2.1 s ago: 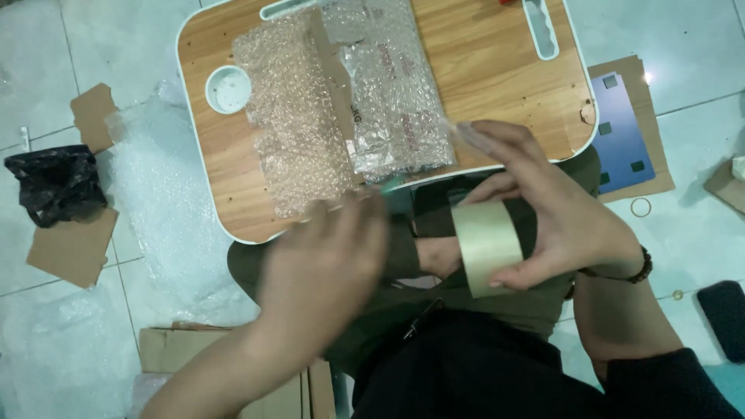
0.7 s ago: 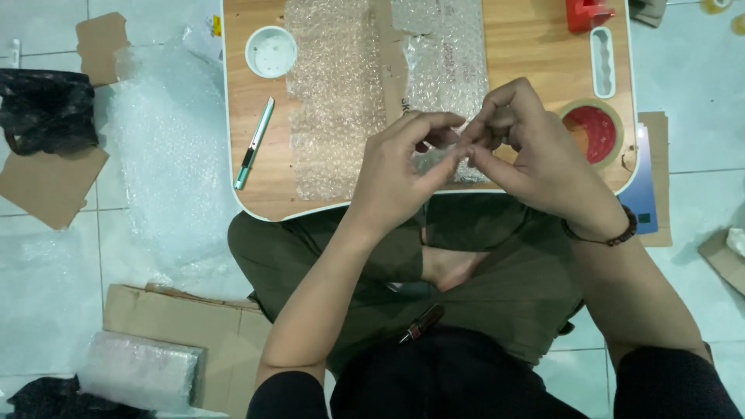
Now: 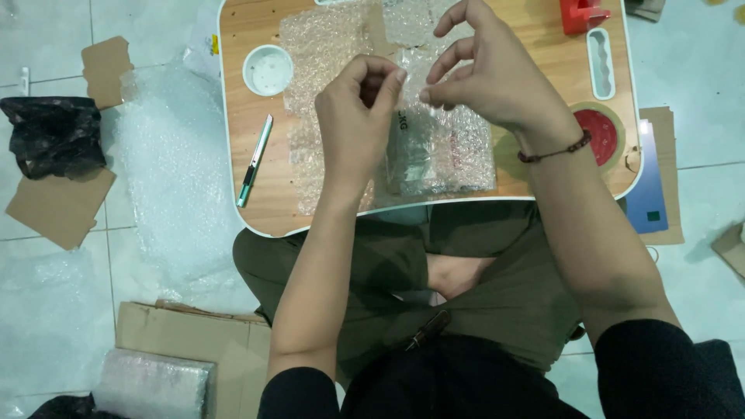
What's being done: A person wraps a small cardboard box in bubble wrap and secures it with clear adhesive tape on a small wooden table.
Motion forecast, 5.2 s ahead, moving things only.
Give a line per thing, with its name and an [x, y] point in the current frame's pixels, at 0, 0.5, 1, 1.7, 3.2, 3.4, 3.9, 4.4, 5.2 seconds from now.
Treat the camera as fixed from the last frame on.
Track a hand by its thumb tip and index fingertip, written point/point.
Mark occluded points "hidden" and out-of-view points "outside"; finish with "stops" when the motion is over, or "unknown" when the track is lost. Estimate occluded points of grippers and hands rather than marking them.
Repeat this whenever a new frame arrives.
roll of clear packing tape: [594, 139] [594, 139] [594, 139] [594, 139] [594, 139] [594, 139] [594, 138] [572, 141] [499, 235]
strip of clear tape: [413, 88] [401, 72] [399, 88] [392, 93] [401, 96] [401, 97] hidden hidden hidden
left hand: [402, 76]/[402, 77] [380, 77]/[377, 76] [379, 88]/[376, 89] [368, 93]/[362, 76] [395, 117]/[370, 93] [390, 127]/[373, 100] [393, 185]/[387, 153] [521, 163]/[534, 88] [489, 216]/[487, 208]
right hand: [431, 97]/[441, 32] [427, 72]/[442, 25] [429, 85]/[435, 36] [416, 103]/[410, 70] [438, 89]/[424, 65] [438, 87]/[425, 63] [571, 161]/[598, 110] [560, 178]/[574, 171] [494, 274]/[530, 218]

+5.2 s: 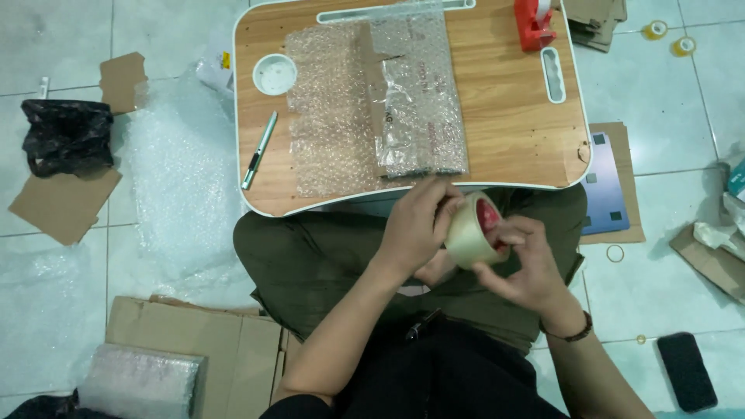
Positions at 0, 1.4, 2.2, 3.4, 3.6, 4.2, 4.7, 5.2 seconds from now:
roll of clear packing tape: [475, 230] [442, 261] [447, 279] [484, 252] [486, 248] [523, 158] [534, 149] [544, 133]
green utility knife: [260, 151] [260, 151] [260, 151] [476, 206] [475, 203] [283, 135] [243, 139] [236, 158]
strip of clear tape: hidden [430, 204] [426, 215] [477, 187] [478, 186] [525, 94] [496, 88] [424, 118]
left hand: [463, 207]/[461, 200] [434, 171]/[437, 170] [424, 173]/[419, 144] [448, 236]/[452, 197] [445, 226]/[450, 197] [268, 165]/[268, 141] [243, 161]/[235, 147] [430, 141]/[400, 80]
right hand: [472, 266]/[499, 210] [447, 285]/[465, 207] [450, 301]/[421, 208] [483, 278]/[465, 169] [485, 270]/[463, 173] [511, 171]/[528, 88] [496, 154]/[499, 86] [431, 109]/[436, 66]

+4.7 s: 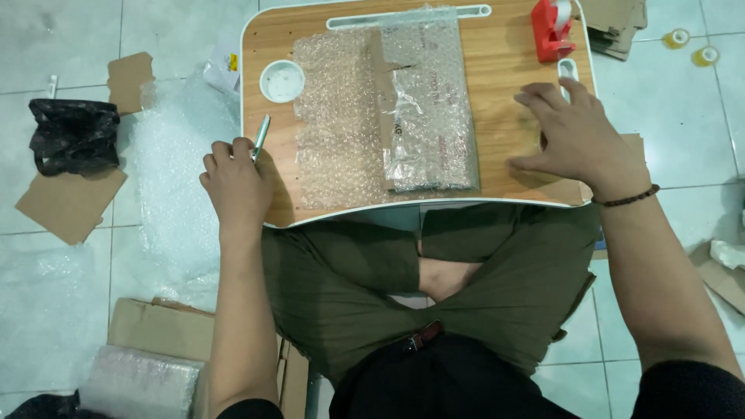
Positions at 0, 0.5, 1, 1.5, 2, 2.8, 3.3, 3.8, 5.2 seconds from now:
roll of clear packing tape: [556, 163] [571, 153] stops
green utility knife: [258, 142] [252, 164] stops
strip of clear tape: [519, 99] [446, 129] [403, 70] [391, 43] [392, 59] [391, 66] [386, 68] [382, 71] [378, 73]
left hand: [257, 164]/[250, 149] [451, 153]/[422, 88] [390, 67]/[396, 58] [372, 36]/[372, 38] [372, 60]/[360, 44] [376, 64]/[362, 46] [365, 68]/[358, 45] [367, 70]/[354, 48] [355, 78]/[351, 68]
right hand: [515, 166]/[522, 96] [453, 120]/[461, 76] [418, 83]/[418, 29] [405, 45]/[412, 20] [411, 65]/[418, 26] [407, 66]/[414, 31] [401, 66]/[404, 51] [397, 75]/[390, 47] [399, 78]/[387, 51]

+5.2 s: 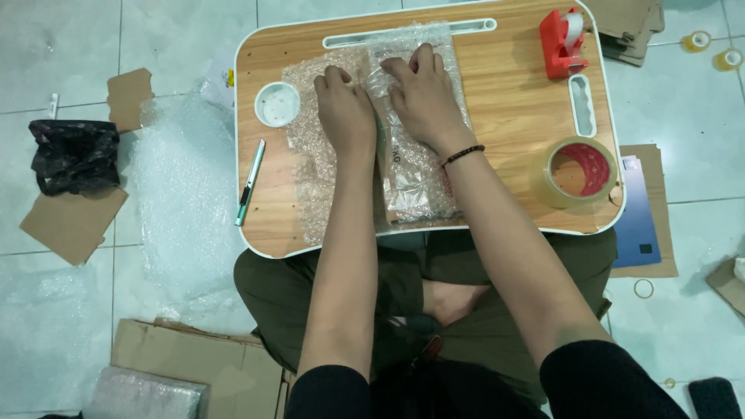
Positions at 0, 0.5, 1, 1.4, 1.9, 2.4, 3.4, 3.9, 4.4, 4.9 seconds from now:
cardboard box in bubble wrap: [414, 133] [414, 133] [414, 133] [414, 133] [414, 133] [414, 133] [422, 129] [423, 131] [426, 139] [427, 159]
left hand: [354, 92]/[349, 82] [362, 83]/[365, 87] [343, 75]/[344, 78] [362, 79]/[363, 92] [347, 88]/[336, 96] [312, 174]/[293, 186] [454, 147]/[477, 80] [439, 150]/[436, 79] [396, 76]/[394, 19] [348, 152]/[329, 128]
right hand: [399, 91]/[386, 64] [399, 88]/[387, 64] [398, 89]/[387, 64] [397, 90]/[387, 66] [400, 86]/[388, 64] [397, 105]/[390, 66] [454, 80]/[470, 55] [483, 104]/[478, 119] [444, 198]/[470, 191] [486, 139]/[474, 115]

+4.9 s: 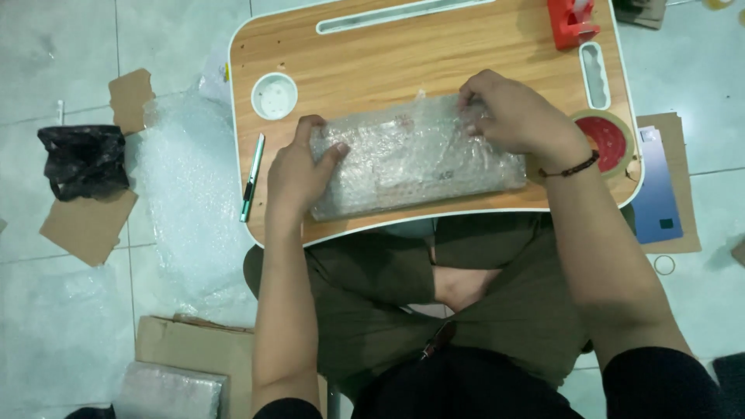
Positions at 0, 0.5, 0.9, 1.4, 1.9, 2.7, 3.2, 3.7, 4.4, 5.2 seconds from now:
roll of clear packing tape: [601, 144] [601, 144] [601, 144] [601, 144] [601, 144] [601, 144] [601, 144] [553, 162] [572, 178] [524, 217]
cardboard box in bubble wrap: [417, 155] [408, 153] [444, 128] [423, 139] [413, 129] [406, 126] [400, 123] [395, 119] [402, 125] [401, 129]
left hand: [340, 150]/[321, 127] [333, 123]/[304, 117] [421, 180]/[399, 138] [407, 193]/[422, 141] [390, 188]/[395, 139] [387, 180]/[390, 141] [377, 178]/[380, 137] [396, 178]/[376, 134] [394, 172]/[375, 134] [462, 225]/[437, 184]
right hand: [482, 127]/[468, 103] [482, 143]/[487, 138] [431, 214]/[441, 214] [466, 190]/[443, 92] [446, 170]/[447, 126] [441, 164]/[440, 128] [439, 168]/[439, 130] [501, 179]/[519, 138] [542, 181]/[544, 169] [506, 211]/[517, 188]

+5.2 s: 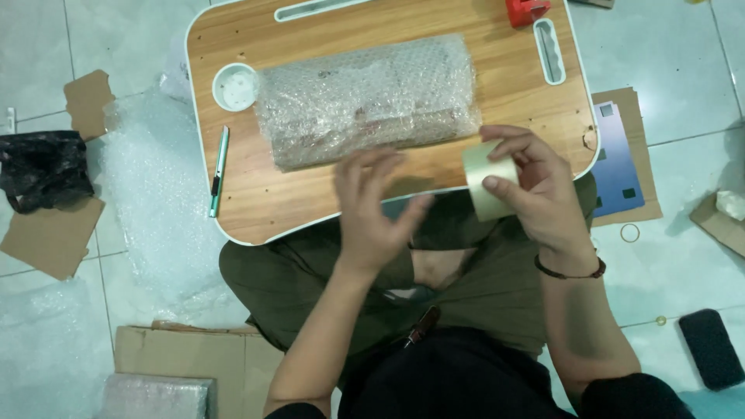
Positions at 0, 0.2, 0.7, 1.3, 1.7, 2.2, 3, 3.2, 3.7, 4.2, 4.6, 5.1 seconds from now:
roll of clear packing tape: [491, 180] [470, 212] [459, 229] [444, 230] [448, 239] [435, 254] [473, 157] [475, 152] [469, 149] [464, 152] [467, 157] [474, 157]
left hand: [436, 197]/[409, 158] [470, 223]/[454, 179] [443, 217]/[442, 218] [429, 187]/[422, 194] [428, 190]/[420, 194] [418, 168]/[413, 177] [448, 77]/[431, 82] [444, 80]/[428, 84] [438, 86]/[416, 53] [424, 66]/[410, 37] [442, 81]/[438, 23] [419, 147]/[439, 78]
right hand: [479, 180]/[488, 156] [459, 217]/[462, 184] [438, 268]/[460, 199] [436, 239]/[465, 181] [439, 276]/[447, 202] [426, 278]/[431, 214] [471, 147]/[456, 146] [475, 137]/[460, 156] [470, 135]/[452, 159] [456, 148]/[458, 178] [461, 148]/[449, 171] [465, 142]/[447, 168]

